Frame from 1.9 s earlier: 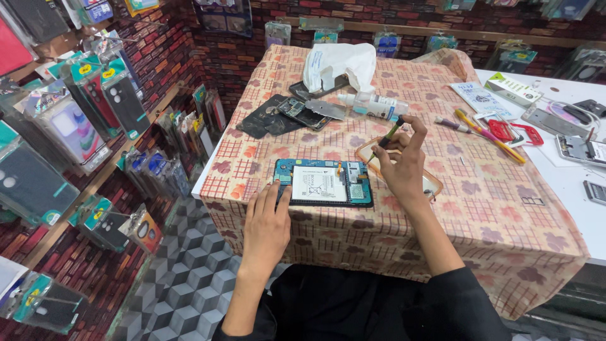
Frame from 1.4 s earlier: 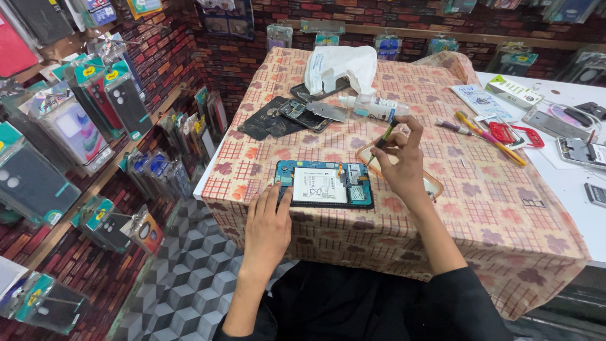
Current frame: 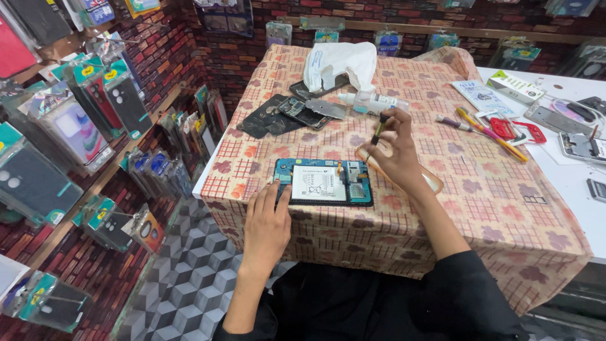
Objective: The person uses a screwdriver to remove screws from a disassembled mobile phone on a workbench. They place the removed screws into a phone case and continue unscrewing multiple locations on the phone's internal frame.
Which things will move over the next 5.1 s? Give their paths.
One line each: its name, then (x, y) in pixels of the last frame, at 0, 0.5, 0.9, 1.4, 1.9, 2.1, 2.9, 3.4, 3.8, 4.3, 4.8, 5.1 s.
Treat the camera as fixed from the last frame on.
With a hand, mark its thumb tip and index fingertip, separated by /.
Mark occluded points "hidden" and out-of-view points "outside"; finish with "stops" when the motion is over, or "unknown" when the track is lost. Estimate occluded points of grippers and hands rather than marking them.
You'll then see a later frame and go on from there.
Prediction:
black and green precision screwdriver: (376, 137) (377, 140) (378, 140) (375, 139) (378, 136) (378, 138) (391, 137) (379, 143) stops
left hand: (286, 211)/(286, 187) (286, 210)/(288, 186) (286, 209)/(286, 186) (292, 207)/(291, 184) (364, 165)/(361, 159) (361, 166)/(359, 162) (362, 157)/(364, 155) (358, 169)/(359, 166) (357, 170)/(360, 166) (355, 171)/(360, 166) (363, 171)/(361, 165) (367, 172)/(361, 166)
right hand: (367, 146)/(386, 115) (374, 144)/(389, 113) (377, 144)/(390, 113) (374, 145)/(386, 112) (369, 147)/(388, 113) (379, 142)/(392, 111) (389, 140)/(409, 109) (376, 144)/(393, 114) (373, 151)/(385, 119) (370, 154)/(387, 122) (372, 146)/(383, 120) (376, 146)/(386, 120)

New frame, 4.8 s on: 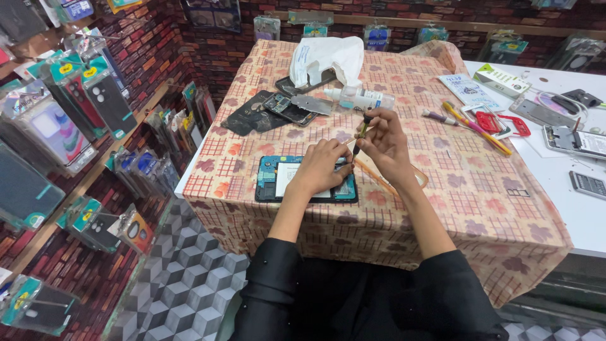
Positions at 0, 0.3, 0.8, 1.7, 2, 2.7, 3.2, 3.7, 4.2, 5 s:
black and green precision screwdriver: (360, 140) (360, 139) (360, 137) (409, 117) (408, 119) (403, 118) (397, 121) (388, 125) (372, 131) (352, 142)
opened phone with blue board and white battery: (307, 179) (306, 180) (306, 179) (303, 179) (305, 179) (304, 178) (301, 175) (275, 173) (280, 177) (290, 180)
left hand: (348, 167)/(347, 161) (352, 168)/(347, 162) (350, 167)/(346, 161) (369, 157)/(370, 150) (367, 171)/(354, 150) (330, 192)/(322, 187) (344, 202)/(335, 175) (299, 183)/(282, 153) (292, 205)/(298, 161) (328, 188)/(330, 169)
right hand: (356, 143)/(367, 115) (360, 142)/(370, 116) (354, 145)/(371, 114) (397, 119)/(442, 95) (396, 123)/(435, 98) (393, 125)/(424, 97) (389, 125)/(417, 97) (379, 129)/(406, 100) (365, 136)/(394, 102) (345, 151)/(364, 115)

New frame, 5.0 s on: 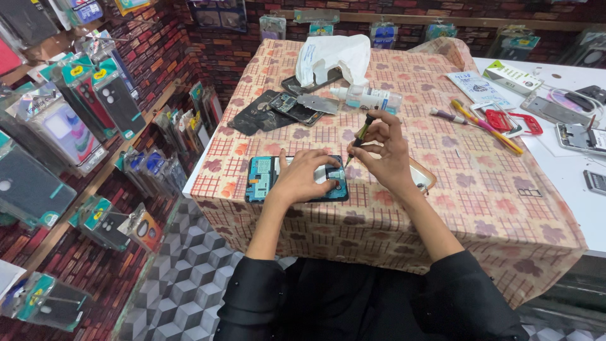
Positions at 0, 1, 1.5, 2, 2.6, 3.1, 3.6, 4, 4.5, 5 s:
black and green precision screwdriver: (359, 141) (358, 143) (357, 143) (358, 143) (352, 143) (351, 144) (355, 142) (354, 141) (387, 120) (387, 121)
left hand: (335, 187)/(336, 168) (337, 183)/(336, 168) (338, 183)/(337, 168) (338, 183)/(337, 168) (340, 176)/(337, 170) (343, 173)/(335, 166) (344, 173)/(335, 167) (344, 170)/(336, 163) (341, 166)/(335, 164) (339, 168)/(335, 165)
right hand: (352, 150)/(371, 114) (350, 153)/(367, 117) (350, 154)/(367, 117) (351, 152)/(369, 116) (353, 152)/(363, 118) (347, 158)/(358, 120) (352, 154)/(365, 117) (347, 156)/(364, 114) (380, 131)/(416, 96) (381, 131)/(415, 95)

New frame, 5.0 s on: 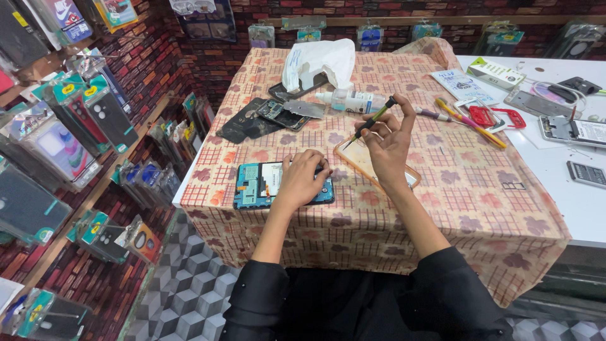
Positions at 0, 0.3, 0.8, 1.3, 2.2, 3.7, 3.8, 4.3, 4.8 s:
black and green precision screwdriver: (369, 123) (350, 134) (350, 136) (377, 122) (341, 146) (339, 148) (339, 148) (338, 148) (335, 154)
left hand: (327, 171)/(323, 169) (318, 163)/(318, 160) (323, 165)/(321, 162) (340, 163)/(339, 156) (320, 175)/(322, 170) (322, 178)/(323, 172) unknown
right hand: (364, 133)/(394, 97) (348, 143)/(370, 105) (344, 143)/(369, 108) (369, 128)/(408, 100) (330, 159)/(348, 120) (330, 161)/(346, 124) (330, 161)/(346, 123) (332, 161)/(344, 123) (334, 162)/(340, 130)

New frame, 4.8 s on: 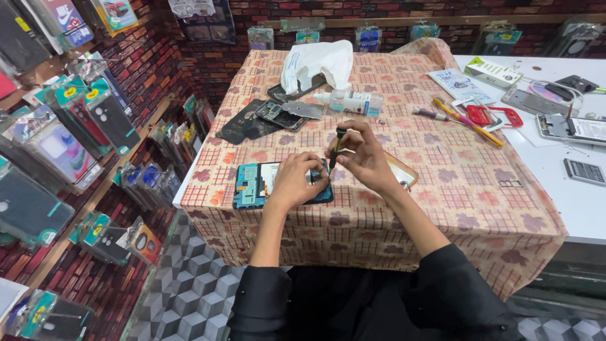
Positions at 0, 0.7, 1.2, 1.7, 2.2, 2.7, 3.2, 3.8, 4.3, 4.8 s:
black and green precision screwdriver: (335, 152) (335, 151) (335, 146) (339, 143) (396, 123) (380, 128) (374, 131) (374, 129) (355, 134) (344, 143)
left hand: (326, 182)/(321, 176) (328, 179)/(321, 173) (329, 177)/(322, 173) (327, 176)/(323, 171) (349, 166)/(344, 161) (343, 160)/(344, 155) (318, 172)/(319, 166) stops
right hand: (335, 161)/(340, 129) (330, 165)/(341, 125) (336, 160)/(340, 122) (340, 154)/(348, 116) (390, 129)/(427, 103) (373, 130)/(396, 100) (368, 134)/(385, 103) (368, 133)/(387, 102) (349, 137)/(374, 108) (337, 149)/(357, 118)

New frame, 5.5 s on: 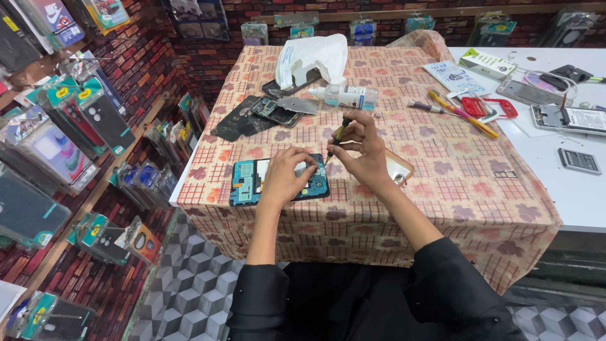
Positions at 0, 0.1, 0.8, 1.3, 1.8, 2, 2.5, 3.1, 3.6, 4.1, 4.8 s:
black and green precision screwdriver: (337, 140) (335, 141) (327, 142) (326, 144) (349, 134) (392, 117) (374, 130) (374, 126) (343, 140) stops
right hand: (331, 146)/(346, 114) (329, 150)/(341, 116) (320, 152)/(331, 118) (326, 156)/(334, 123) (334, 144)/(364, 115) (380, 122)/(418, 101) (372, 135)/(398, 106) (368, 130)/(402, 102) (337, 148)/(360, 112) (335, 151)/(353, 116) (335, 152)/(352, 116)

